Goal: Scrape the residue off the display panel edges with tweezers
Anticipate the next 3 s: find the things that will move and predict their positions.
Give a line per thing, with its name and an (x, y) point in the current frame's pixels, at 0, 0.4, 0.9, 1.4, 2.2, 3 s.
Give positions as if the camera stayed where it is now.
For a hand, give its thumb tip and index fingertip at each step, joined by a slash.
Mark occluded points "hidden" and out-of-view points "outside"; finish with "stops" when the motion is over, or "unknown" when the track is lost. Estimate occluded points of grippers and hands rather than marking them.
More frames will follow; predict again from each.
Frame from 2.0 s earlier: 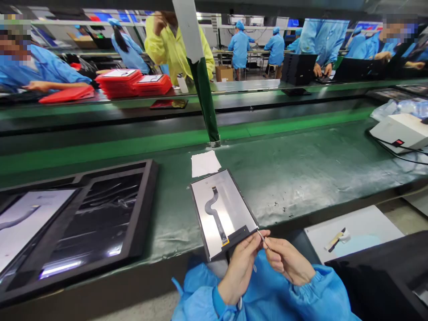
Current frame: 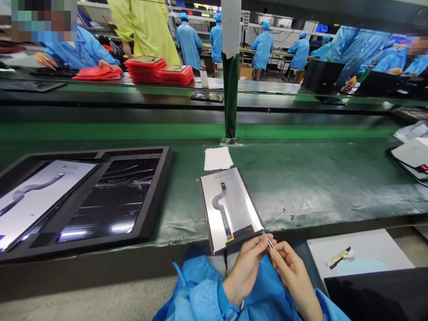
silver display panel with flex cable: (231, 209) (231, 209) (231, 209) (232, 208) (231, 203) (241, 204)
metal tweezers: (271, 244) (271, 243) (269, 242) (280, 236) (282, 211) (292, 208)
left hand: (270, 238)/(273, 237) (269, 237)/(273, 236) (244, 244)/(249, 244) (215, 239)/(230, 255) (215, 228)/(233, 245) (240, 235)/(254, 248)
right hand: (272, 247)/(271, 258) (270, 248)/(269, 257) (271, 247)/(268, 256) (274, 236)/(265, 238) (276, 208)/(277, 223) (287, 201)/(284, 215)

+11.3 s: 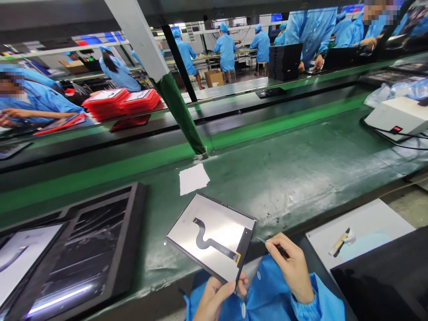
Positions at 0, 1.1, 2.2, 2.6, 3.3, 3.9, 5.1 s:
left hand: (235, 280)/(243, 275) (234, 277)/(242, 275) (230, 287)/(241, 283) (230, 287)/(240, 282) (230, 285)/(243, 281) (231, 286)/(243, 281) (243, 282)/(251, 295)
right hand: (267, 241)/(266, 252) (275, 238)/(272, 243) (264, 245)/(260, 252) (267, 242)/(265, 251) (266, 247)/(261, 246) (268, 244)/(262, 245) (274, 240)/(268, 235)

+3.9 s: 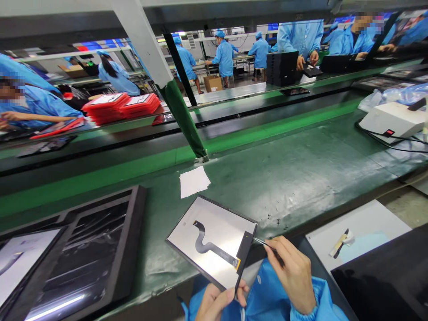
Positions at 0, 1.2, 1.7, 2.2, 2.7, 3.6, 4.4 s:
metal tweezers: (277, 237) (268, 242) (279, 244) (266, 248) (263, 251) stops
left hand: (234, 288)/(245, 283) (246, 283)/(254, 296) (268, 210)/(262, 223) (237, 297)/(245, 232) (228, 268)/(243, 238) (231, 268)/(243, 238) (233, 268)/(244, 239)
right hand: (269, 245)/(263, 246) (276, 240)/(269, 236) (285, 238)/(278, 233) (268, 249)/(264, 250) (266, 252)/(261, 254) stops

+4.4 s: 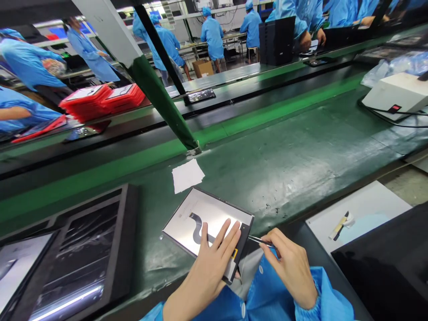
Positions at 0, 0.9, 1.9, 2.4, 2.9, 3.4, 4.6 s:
metal tweezers: (262, 242) (262, 243) (260, 241) (261, 242) (259, 241) (259, 243) (263, 251)
left hand: (233, 259)/(241, 230) (233, 259)/(244, 231) (245, 265)/(243, 230) (241, 261)/(250, 234) (243, 263)/(246, 232) (246, 268)/(241, 230) (248, 266)/(241, 229)
right hand: (263, 240)/(261, 246) (260, 236)/(261, 250) (262, 239)/(266, 253) (259, 235)/(268, 254) (259, 242)/(265, 254) (260, 235)/(266, 251) (264, 244)/(270, 260)

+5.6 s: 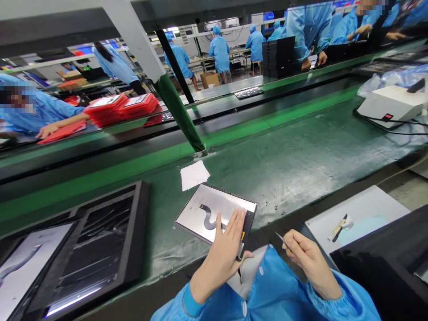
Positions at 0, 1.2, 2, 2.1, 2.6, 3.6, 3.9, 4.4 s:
metal tweezers: (283, 240) (321, 229) (286, 211) (286, 210) (287, 216) (262, 239) stops
right hand: (286, 235)/(285, 251) (323, 222)/(318, 237) (288, 212)/(288, 218) (287, 212)/(286, 217) (292, 221)/(287, 218) (263, 239)/(259, 243) stops

